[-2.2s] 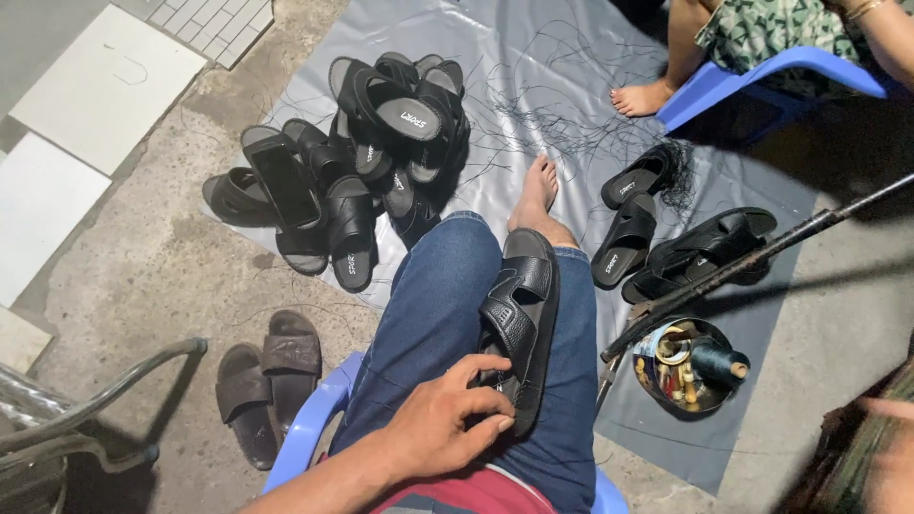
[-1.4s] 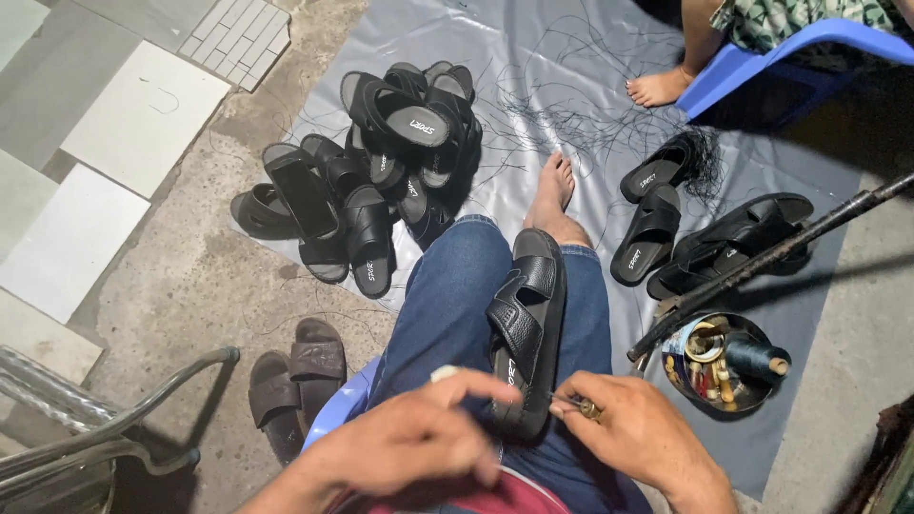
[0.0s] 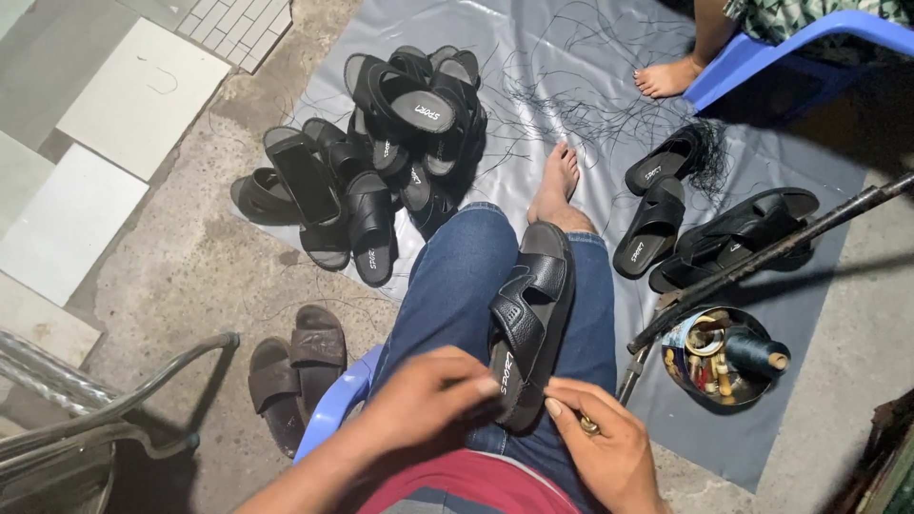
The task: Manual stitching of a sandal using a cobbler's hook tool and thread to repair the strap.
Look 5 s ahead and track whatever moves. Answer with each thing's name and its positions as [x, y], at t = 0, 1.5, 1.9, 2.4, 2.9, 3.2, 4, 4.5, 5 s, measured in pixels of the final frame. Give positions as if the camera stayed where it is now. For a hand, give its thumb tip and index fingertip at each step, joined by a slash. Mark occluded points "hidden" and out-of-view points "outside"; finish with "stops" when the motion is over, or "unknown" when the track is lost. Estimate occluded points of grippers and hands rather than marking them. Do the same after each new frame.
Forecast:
black leather slide sandal: [531, 323] [534, 307] [540, 308] [548, 300] [554, 300] [558, 300] [542, 313] [535, 318] [533, 310]
cobbler's hook awl: [584, 421] [535, 367] [539, 370] hidden hidden hidden hidden hidden [589, 403]
left hand: [484, 390]/[487, 378] [515, 397]/[515, 341] [517, 398]/[527, 349] [534, 396]/[548, 353] [538, 400]/[551, 354] [540, 402]/[551, 356] [503, 377]/[499, 352] [505, 381]/[536, 357] [526, 391]/[536, 386]
right hand: [555, 413]/[550, 396] [580, 392]/[545, 369] [578, 394]/[556, 371] [582, 393]/[564, 371] [581, 391]/[569, 370] [577, 390]/[568, 373] [564, 393]/[555, 375] [643, 413]/[605, 369] [567, 413]/[561, 374]

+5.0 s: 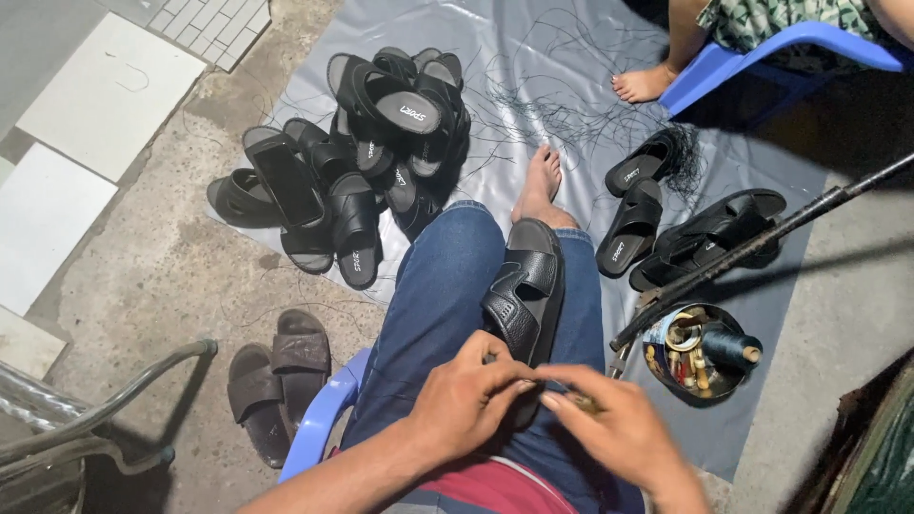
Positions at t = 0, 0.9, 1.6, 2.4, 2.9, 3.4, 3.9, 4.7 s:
black leather slide sandal: [523, 311] [522, 314] [522, 324] [532, 316] [551, 311] [538, 319] [517, 325] [518, 319]
cobbler's hook awl: [580, 401] [912, 457] [588, 380] [596, 376] [615, 371] [605, 384] [588, 409] [528, 374]
black stitching thread: hidden hidden hidden hidden hidden hidden [427, 334] [505, 380]
left hand: [519, 392]/[528, 386] [490, 407]/[509, 394] [481, 415]/[494, 380] [489, 374]/[533, 352] [541, 366]/[576, 356] [516, 375]/[539, 351] [385, 345]/[374, 364] [513, 399]/[507, 353]
right hand: [559, 412]/[552, 374] [890, 451]/[872, 427] [561, 379]/[560, 380] [572, 373]/[562, 366] [600, 369]/[593, 361] [579, 378]/[573, 372] [563, 405]/[560, 383] [574, 396]/[537, 373]

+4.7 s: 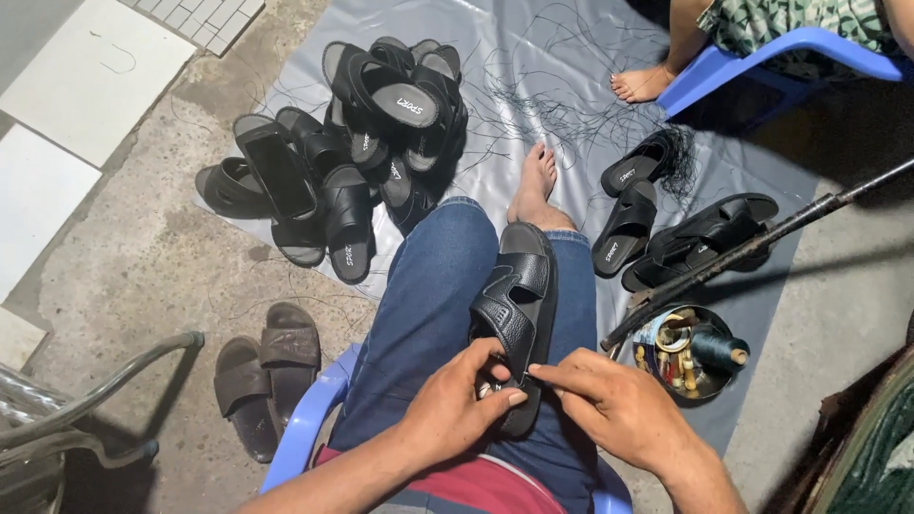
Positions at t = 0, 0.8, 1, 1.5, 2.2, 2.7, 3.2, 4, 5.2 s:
cobbler's hook awl: [526, 377] [526, 379] [527, 379] [527, 380] [525, 379] [550, 392] [578, 406] hidden [572, 389]
left hand: [510, 402]/[505, 355] [517, 398]/[520, 354] [516, 399]/[518, 354] [490, 422]/[493, 427] [500, 386]/[502, 364] [528, 395]/[534, 366] [518, 397]/[521, 389] [500, 410]/[505, 402] [495, 380]/[508, 369]
right hand: [571, 399]/[535, 375] [556, 390]/[541, 373] [547, 385]/[543, 373] [549, 391]/[538, 377] [547, 390]/[536, 376] [605, 416]/[570, 378] [555, 401]/[550, 400] [843, 413]/[824, 396] [547, 386]/[538, 372]

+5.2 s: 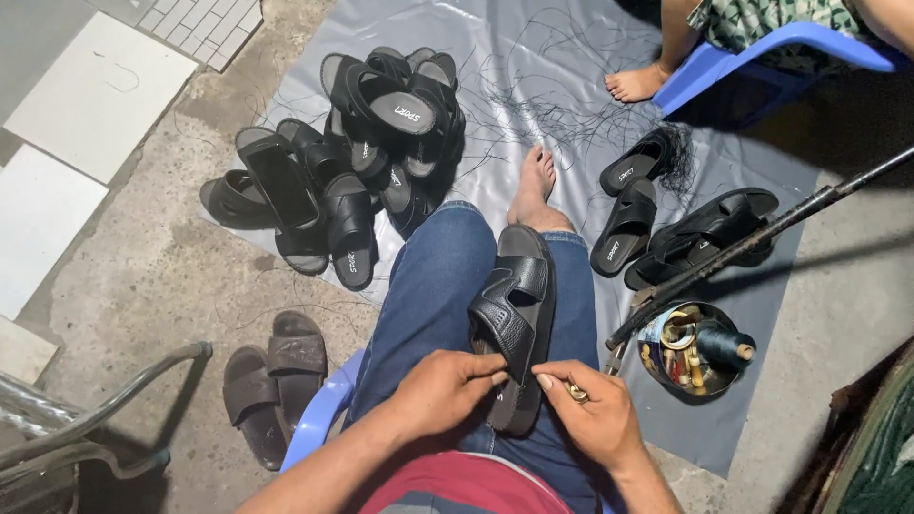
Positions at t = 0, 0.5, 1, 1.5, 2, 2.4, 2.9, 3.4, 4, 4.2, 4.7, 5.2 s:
black leather slide sandal: [516, 326] [511, 325] [511, 327] [512, 326] [511, 325] [512, 324] [525, 312] [525, 309] [527, 312] [525, 311] [520, 329] [519, 326]
cobbler's hook awl: [573, 390] [604, 416] [526, 377] [523, 374] [522, 372] [523, 372] hidden hidden hidden hidden hidden hidden
black stitching thread: [514, 378] [436, 342] [503, 365] [496, 362] [497, 361] [499, 364] hidden hidden hidden hidden hidden hidden
left hand: [496, 382]/[509, 371] [400, 340]/[381, 334] [504, 372]/[502, 372] [494, 366]/[491, 374] [495, 367]/[495, 374] [495, 371]/[500, 368] [529, 392]/[535, 365] [533, 389]/[536, 356] [534, 394]/[536, 359] [531, 393]/[533, 360] [453, 415]/[455, 415] [498, 386]/[488, 364]
right hand: [548, 387]/[538, 374] [579, 424]/[567, 386] [568, 401]/[537, 376] [566, 396]/[533, 374] [568, 395]/[533, 374] [565, 393]/[536, 372] [579, 395]/[559, 378] [580, 391]/[563, 369] [570, 392]/[560, 371] [564, 387]/[557, 371] [561, 397]/[545, 376] [548, 400]/[536, 378]

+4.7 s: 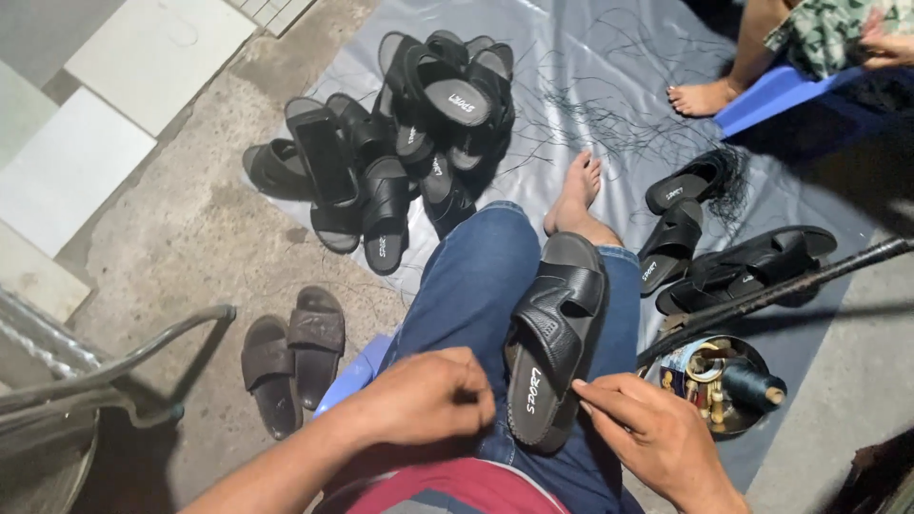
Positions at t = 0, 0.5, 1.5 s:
left hand: [483, 416]/[484, 416] [530, 393]/[523, 369] [525, 416]/[535, 368]

